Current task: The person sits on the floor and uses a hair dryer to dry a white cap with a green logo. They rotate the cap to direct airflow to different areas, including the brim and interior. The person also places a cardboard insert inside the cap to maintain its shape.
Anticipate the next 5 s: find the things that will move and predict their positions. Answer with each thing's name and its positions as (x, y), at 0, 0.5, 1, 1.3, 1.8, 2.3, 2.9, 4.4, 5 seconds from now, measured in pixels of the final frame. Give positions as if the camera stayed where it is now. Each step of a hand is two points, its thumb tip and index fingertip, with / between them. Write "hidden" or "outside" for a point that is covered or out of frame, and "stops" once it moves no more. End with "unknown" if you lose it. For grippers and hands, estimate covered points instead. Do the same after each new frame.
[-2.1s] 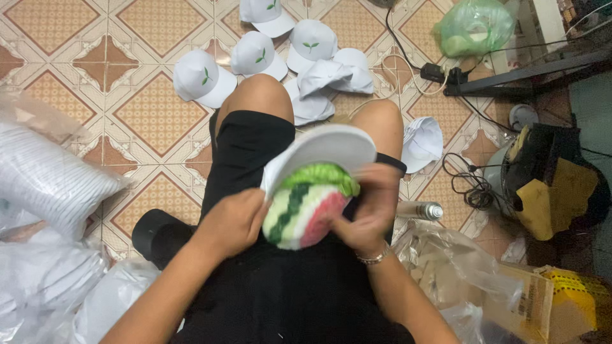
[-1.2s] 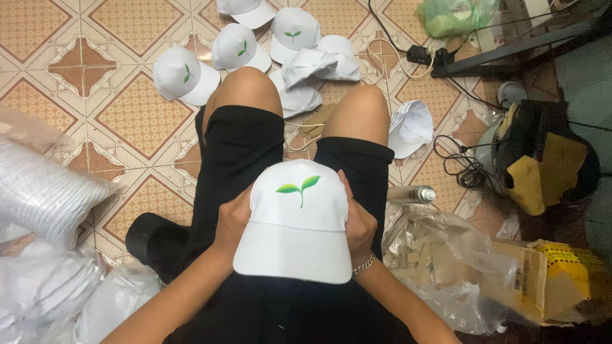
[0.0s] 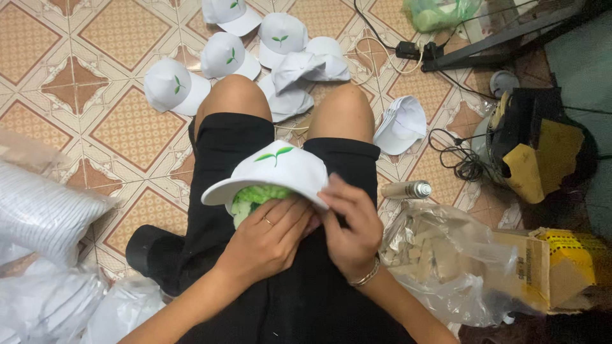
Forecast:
white cap with green sprout logo: (275, 175) (277, 185) (274, 187) (281, 203) (274, 228) (235, 99) (197, 14) outside outside
watermelon plush ball: (258, 204) (255, 213) (248, 219) (248, 232) hidden hidden hidden hidden hidden
white handheld dryer / steamer: hidden hidden hidden hidden hidden hidden (241, 140) outside outside
left hand: (303, 229)/(306, 207) (291, 240)/(299, 213) (295, 240)/(304, 212) (273, 270)/(294, 224) (200, 265)/(245, 228) (220, 158)/(224, 111) (194, 45)/(196, 29) outside outside
right hand: (320, 204)/(322, 193) (312, 222)/(318, 216) (306, 232)/(313, 218) (300, 237)/(330, 171) (300, 238)/(316, 185) (280, 118)/(305, 41) (246, 183)/(245, 183) outside (319, 22)/(316, 17)

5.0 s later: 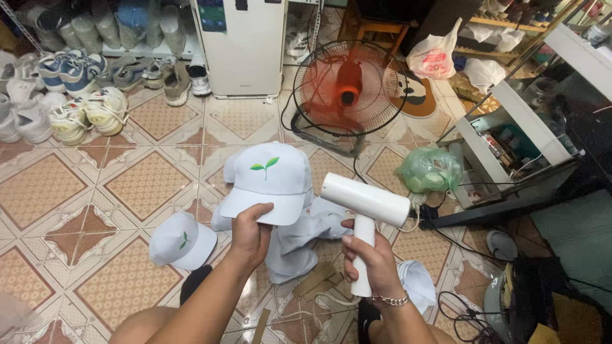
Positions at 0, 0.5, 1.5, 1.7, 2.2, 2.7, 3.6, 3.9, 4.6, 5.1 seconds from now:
white handheld dryer / steamer: (365, 208) (354, 207) (349, 211) (357, 210) (365, 208) (364, 214) (355, 212) (354, 215) (364, 219) (377, 214)
left hand: (267, 204)/(268, 192) (273, 214)/(271, 196) (284, 223)/(284, 206) (282, 223)/(282, 206) (276, 220)/(276, 201) (275, 221)/(275, 202) (275, 222)/(274, 200) (277, 224)/(278, 204) stops
right hand: (349, 239)/(342, 227) (340, 237)/(336, 226) (336, 241)/(333, 231) (341, 240)/(339, 229) (374, 231)/(354, 226) (382, 265)/(356, 230) (385, 252)/(348, 235) (385, 250)/(348, 237) (399, 257)/(355, 235) (378, 242)/(367, 228)

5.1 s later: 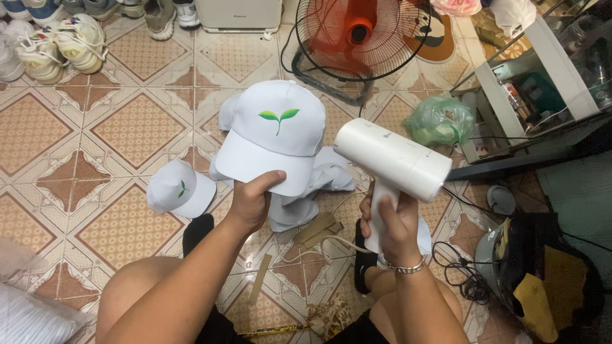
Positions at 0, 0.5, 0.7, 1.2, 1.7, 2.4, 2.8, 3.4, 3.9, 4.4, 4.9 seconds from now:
white cap with green sprout logo: (274, 135) (280, 137) (282, 138) (282, 144) (272, 133) (267, 128) (269, 128) (269, 131) (277, 132) (281, 149) (289, 152)
white handheld dryer / steamer: (391, 167) (386, 166) (370, 168) (361, 173) (371, 169) (367, 180) (368, 180) (376, 178) (371, 181) (391, 166) (377, 161)
left hand: (279, 175)/(281, 152) (283, 178)/(285, 157) (289, 183)/(291, 164) (299, 191)/(297, 172) (283, 169)/(285, 154) (297, 174)/(296, 152) (298, 175)/(299, 155) (289, 168)/(297, 159) (297, 173)/(300, 155) (271, 160)/(287, 149) (288, 190)/(294, 178)
right hand: (391, 198)/(376, 182) (368, 192)/(366, 202) (350, 196)/(354, 199) (338, 199)/(346, 196) (356, 201)/(356, 205) (364, 219)/(360, 219) (366, 218)/(360, 219) (374, 216)/(366, 217) (372, 219)/(362, 218) (374, 195)/(379, 191) (354, 188)/(362, 186)

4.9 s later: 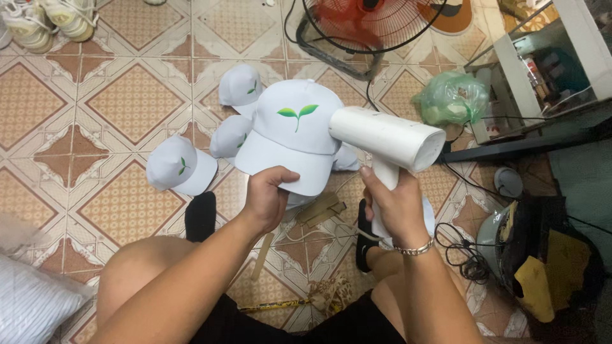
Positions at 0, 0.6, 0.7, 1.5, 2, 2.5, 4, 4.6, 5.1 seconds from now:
white cap with green sprout logo: (293, 134) (280, 130) (283, 131) (319, 159) (318, 159) (281, 129) (273, 128) (285, 130) (280, 128)
white handheld dryer / steamer: (386, 145) (358, 160) (375, 150) (425, 134) (420, 133) (350, 161) (355, 150) (372, 142) (374, 140)
left hand: (291, 174)/(297, 161) (286, 174)/(292, 160) (286, 175)/(292, 160) (293, 199)/(307, 178) (293, 194)/(306, 174) (287, 178)/(292, 162) (284, 176)/(289, 165) (292, 180)/(295, 169) (285, 176)/(289, 160)
right hand: (361, 173)/(368, 171) (344, 185)/(348, 188) (351, 179)/(353, 184) (355, 162)/(382, 165) (355, 163)/(377, 166) (337, 185)/(347, 169) (338, 177)/(342, 183) (349, 168)/(352, 169) (349, 166)/(352, 168)

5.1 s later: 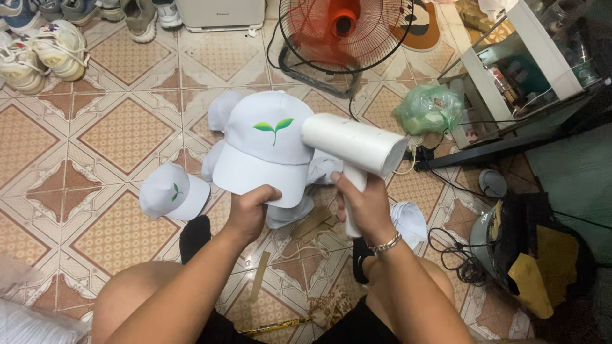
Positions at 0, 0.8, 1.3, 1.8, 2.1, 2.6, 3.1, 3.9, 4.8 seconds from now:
white cap with green sprout logo: (266, 147) (267, 150) (265, 156) (269, 159) (273, 159) (273, 159) (275, 162) (267, 159) (262, 147)
white handheld dryer / steamer: (354, 151) (367, 151) (361, 160) (364, 158) (372, 145) (371, 154) (373, 149) (355, 154) (352, 157)
left hand: (273, 192)/(276, 177) (259, 195)/(265, 186) (249, 195)/(258, 183) (251, 200)/(261, 187) (251, 200)/(261, 190) (252, 202)/(262, 192) (254, 203)/(263, 193) (258, 192)/(266, 186) (251, 186)/(259, 160)
right hand: (333, 178)/(336, 179) (351, 179)/(358, 175) (354, 187)/(363, 182) (360, 186)/(366, 172) (365, 176)/(371, 164) (368, 182)/(371, 169) (369, 180)/(372, 167) (352, 186)/(359, 172) (337, 190)/(343, 176)

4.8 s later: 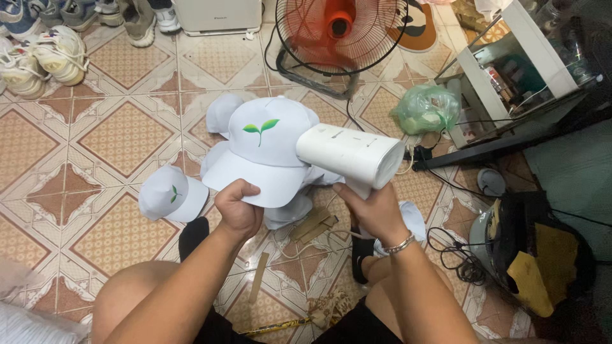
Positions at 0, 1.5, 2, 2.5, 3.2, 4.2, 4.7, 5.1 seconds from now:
white cap with green sprout logo: (262, 150) (254, 140) (253, 144) (246, 142) (250, 140) (250, 135) (259, 143) (257, 140)
white handheld dryer / steamer: (350, 160) (344, 163) (334, 170) (319, 179) (333, 172) (333, 171) (355, 161) (369, 161)
left hand: (252, 189)/(259, 163) (264, 190)/(268, 187) (267, 191)/(271, 192) (267, 191)/(269, 193) (260, 191)/(264, 191) (260, 187)/(261, 191) (248, 188)/(256, 164) (252, 184)/(262, 167)
right hand: (336, 192)/(342, 178) (324, 190)/(329, 196) (314, 197)/(319, 199) (307, 203)/(313, 203) (317, 195)/(323, 197) (316, 199)/(321, 197) (332, 186)/(338, 183) (352, 190)/(349, 193)

